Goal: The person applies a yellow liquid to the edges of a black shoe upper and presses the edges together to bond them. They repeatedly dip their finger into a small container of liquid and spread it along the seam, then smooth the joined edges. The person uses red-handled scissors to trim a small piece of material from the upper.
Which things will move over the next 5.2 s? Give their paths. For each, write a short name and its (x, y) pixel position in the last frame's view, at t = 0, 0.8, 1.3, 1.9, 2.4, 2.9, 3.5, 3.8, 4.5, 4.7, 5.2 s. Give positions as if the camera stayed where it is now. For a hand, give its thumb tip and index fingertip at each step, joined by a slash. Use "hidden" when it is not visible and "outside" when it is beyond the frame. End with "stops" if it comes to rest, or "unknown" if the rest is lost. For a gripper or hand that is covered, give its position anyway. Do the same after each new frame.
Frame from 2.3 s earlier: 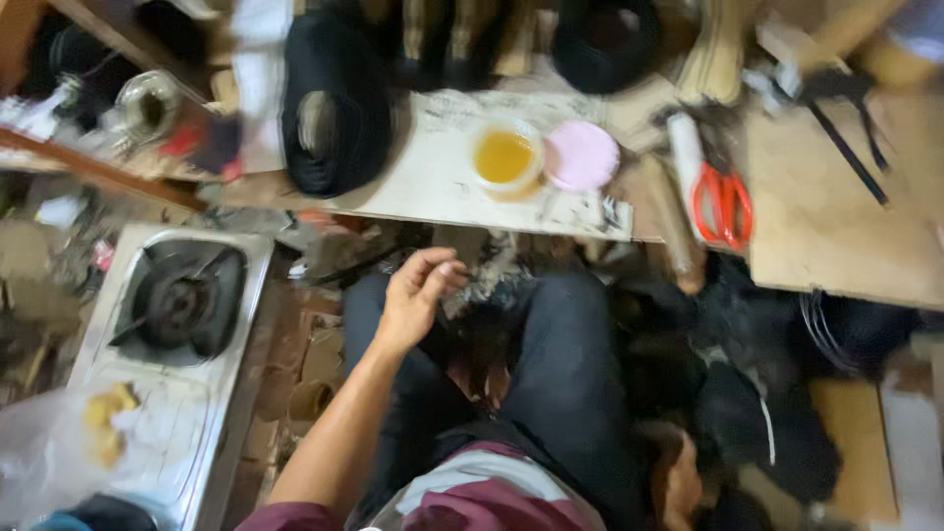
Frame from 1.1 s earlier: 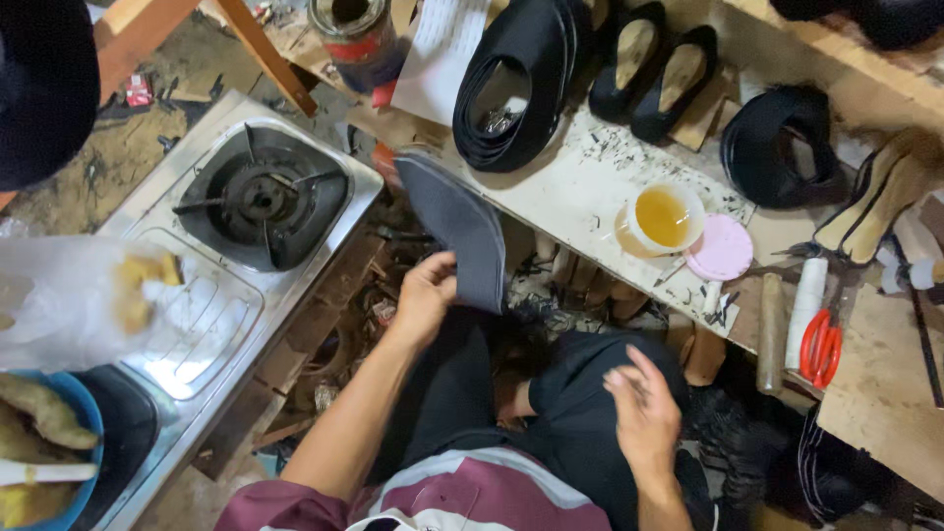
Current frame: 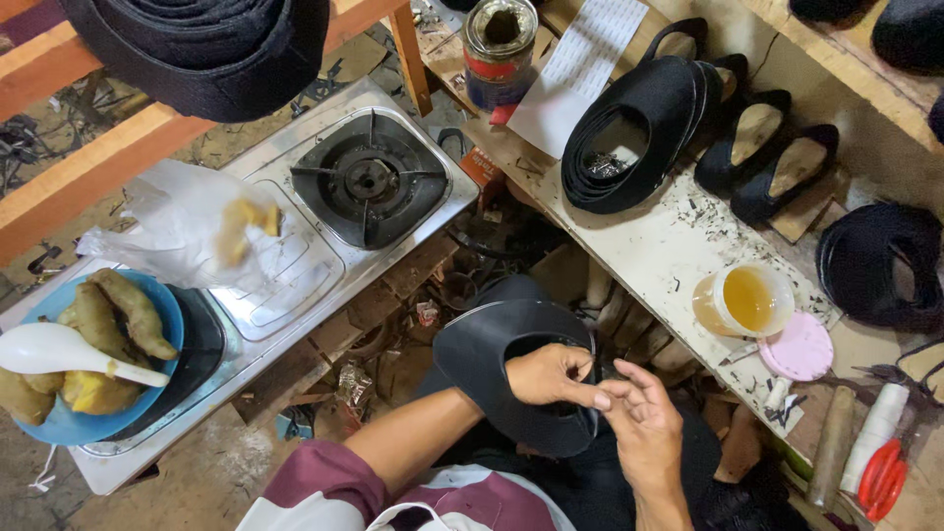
black shoe upper: (509, 369) (507, 390) (474, 260) (544, 326) (556, 332) (580, 319) (603, 350) (587, 338) (550, 339) (543, 344) (564, 372)
left hand: (611, 405)/(574, 388) (566, 380)/(571, 355) (493, 304)/(495, 291) (558, 346)/(566, 318) (601, 378)/(637, 344) (607, 371)/(638, 341) (621, 392)/(653, 359) (612, 374)/(647, 340) (597, 347)/(617, 306) (605, 349)/(631, 303) (629, 367)/(650, 335)
right hand: (606, 397)/(620, 364) (586, 380)/(603, 344) unknown

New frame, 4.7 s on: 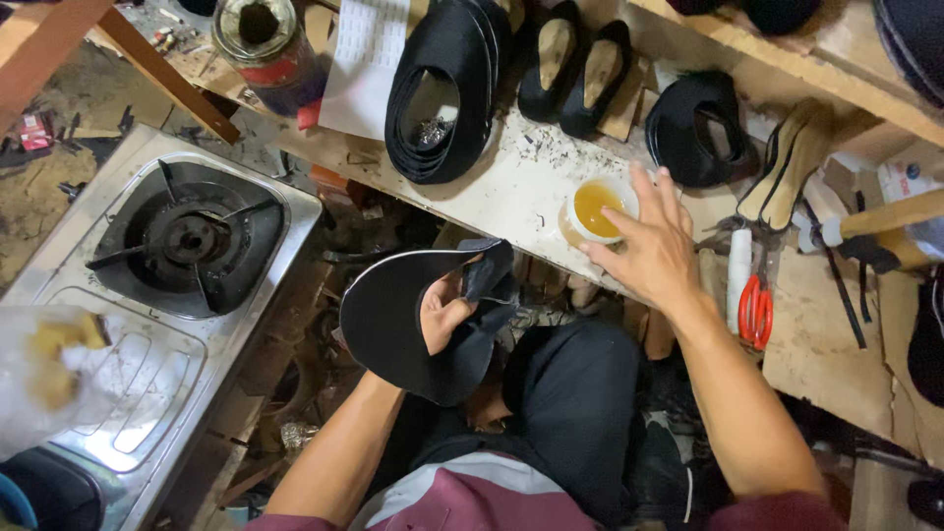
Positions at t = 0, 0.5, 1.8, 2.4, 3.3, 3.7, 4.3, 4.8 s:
black shoe upper: (425, 317) (453, 334) (462, 333) (483, 352) (442, 387) (417, 346) (484, 338) (473, 365)
left hand: (481, 296)/(489, 244) (509, 302)/(516, 266) (481, 301)/(479, 248) (490, 312)/(478, 284) (499, 333)/(505, 330) (487, 311)/(498, 314) (511, 321)/(523, 319) (510, 307)/(528, 304)
right hand: (587, 252)/(605, 215) (548, 341)/(523, 312) (560, 345)/(549, 309) (508, 331)/(526, 286) (566, 251)/(599, 213) (576, 284)/(583, 277) (555, 333)/(535, 305) (555, 357)/(528, 335)

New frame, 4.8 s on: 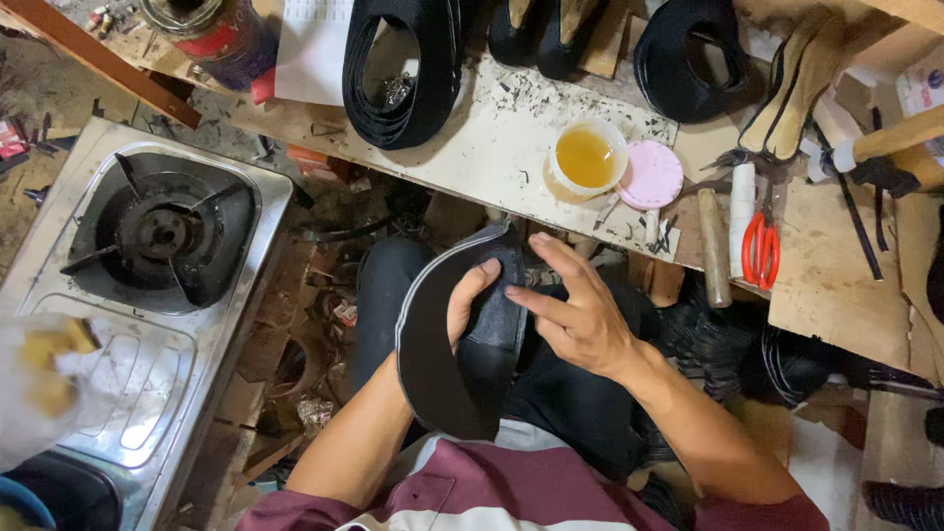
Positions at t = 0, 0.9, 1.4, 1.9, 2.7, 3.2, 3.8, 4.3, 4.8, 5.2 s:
black shoe upper: (460, 327) (385, 338) (432, 345) (464, 338) (425, 283) (470, 307) (468, 311) (475, 311) (465, 309) (467, 313)
left hand: (494, 264)/(514, 259) (462, 249)/(473, 256) (476, 244)/(491, 259) (487, 248)/(495, 243) (417, 207)/(426, 216) (470, 221)/(470, 216) (469, 225)/(472, 213) (492, 265)/(503, 270) (482, 267)/(490, 270) (479, 274)/(483, 281)
right hand: (547, 312)/(514, 292) (568, 217)/(578, 206) (540, 296)/(512, 272) (541, 303)/(506, 284) (567, 189)/(584, 155) (537, 277)/(506, 252) (543, 276)/(513, 261) (564, 224)/(570, 186) (548, 294)/(518, 271) (554, 294)/(519, 279)

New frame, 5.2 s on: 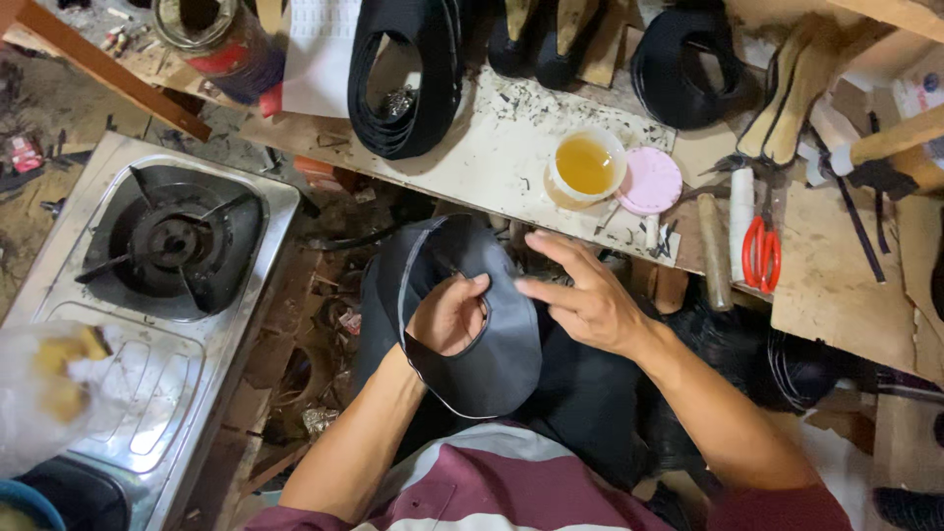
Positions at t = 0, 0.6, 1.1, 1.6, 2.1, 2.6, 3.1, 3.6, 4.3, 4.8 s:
black shoe upper: (469, 317) (456, 307) (426, 301) (441, 306) (429, 317) (414, 311) (428, 314) (415, 315) (423, 307) (469, 334)
left hand: (481, 279)/(485, 285) (489, 288)/(482, 313) (470, 283)/(466, 307) (478, 293)/(492, 302) (467, 287)/(474, 318) (471, 288)/(487, 280) (486, 295)/(502, 286) (464, 282)/(483, 291) (441, 253)/(443, 241) (492, 281)/(509, 269)
right hand: (555, 297)/(519, 282) (549, 270)/(545, 233) (565, 261)/(556, 240) (559, 309)/(526, 301) (544, 313)/(535, 280) (572, 229)/(579, 215) (552, 307)/(526, 291) (543, 310)/(519, 309) (574, 202)/(590, 199) (548, 278)/(521, 260)

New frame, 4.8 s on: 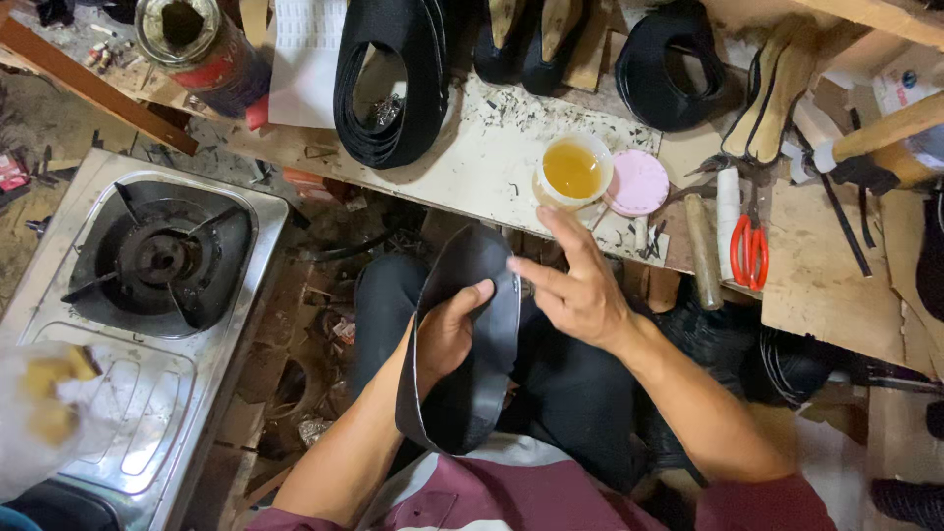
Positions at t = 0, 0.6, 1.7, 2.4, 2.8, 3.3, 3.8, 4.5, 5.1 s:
black shoe upper: (462, 339) (450, 317) (454, 319) (427, 312) (442, 291) (415, 276) (422, 272) (446, 286) (443, 319)
left hand: (483, 286)/(500, 273) (458, 260)/(476, 247) (463, 271)/(477, 263) (438, 278)/(459, 295) (446, 249)/(464, 257) (447, 275)/(464, 264) (457, 280)/(474, 269) (477, 297)/(497, 290) (506, 320)/(504, 302)
right hand: (539, 281)/(511, 264) (523, 306)/(508, 283) (526, 309)/(497, 291) (564, 207)/(575, 186) (493, 299)/(496, 251) (497, 306)/(475, 284) (507, 309)/(477, 293) (522, 299)/(502, 292) (503, 429)/(577, 361)

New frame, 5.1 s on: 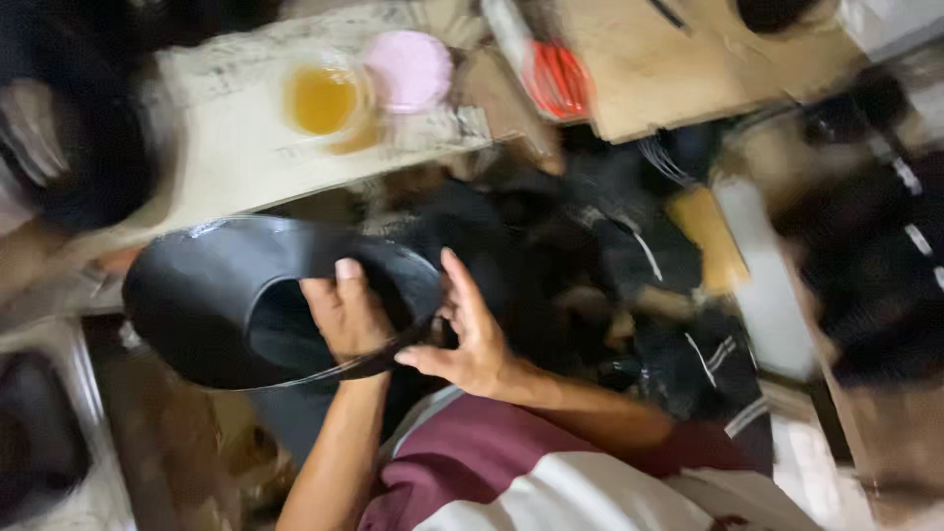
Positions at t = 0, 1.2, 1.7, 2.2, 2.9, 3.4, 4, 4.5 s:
black shoe upper: (280, 302) (612, 406) (600, 399) hidden hidden hidden hidden hidden
black shoe upper: (66, 125) (66, 125) (66, 125) (66, 125) (66, 125) (11, 98) (232, 344) (351, 325)
left hand: (348, 262)/(343, 245) (495, 330)/(501, 323) (493, 331)/(500, 325) (359, 266)/(347, 239) (156, 207)/(130, 198) (106, 202)/(95, 191) (272, 259)/(261, 245) (356, 259)/(352, 252)
right hand: (412, 361)/(449, 255) (604, 416)/(673, 427) (562, 404)/(606, 402) (598, 348)/(625, 329) (550, 219)/(558, 186) (469, 243)/(458, 215) (420, 253)/(406, 224) (392, 243)/(382, 209)

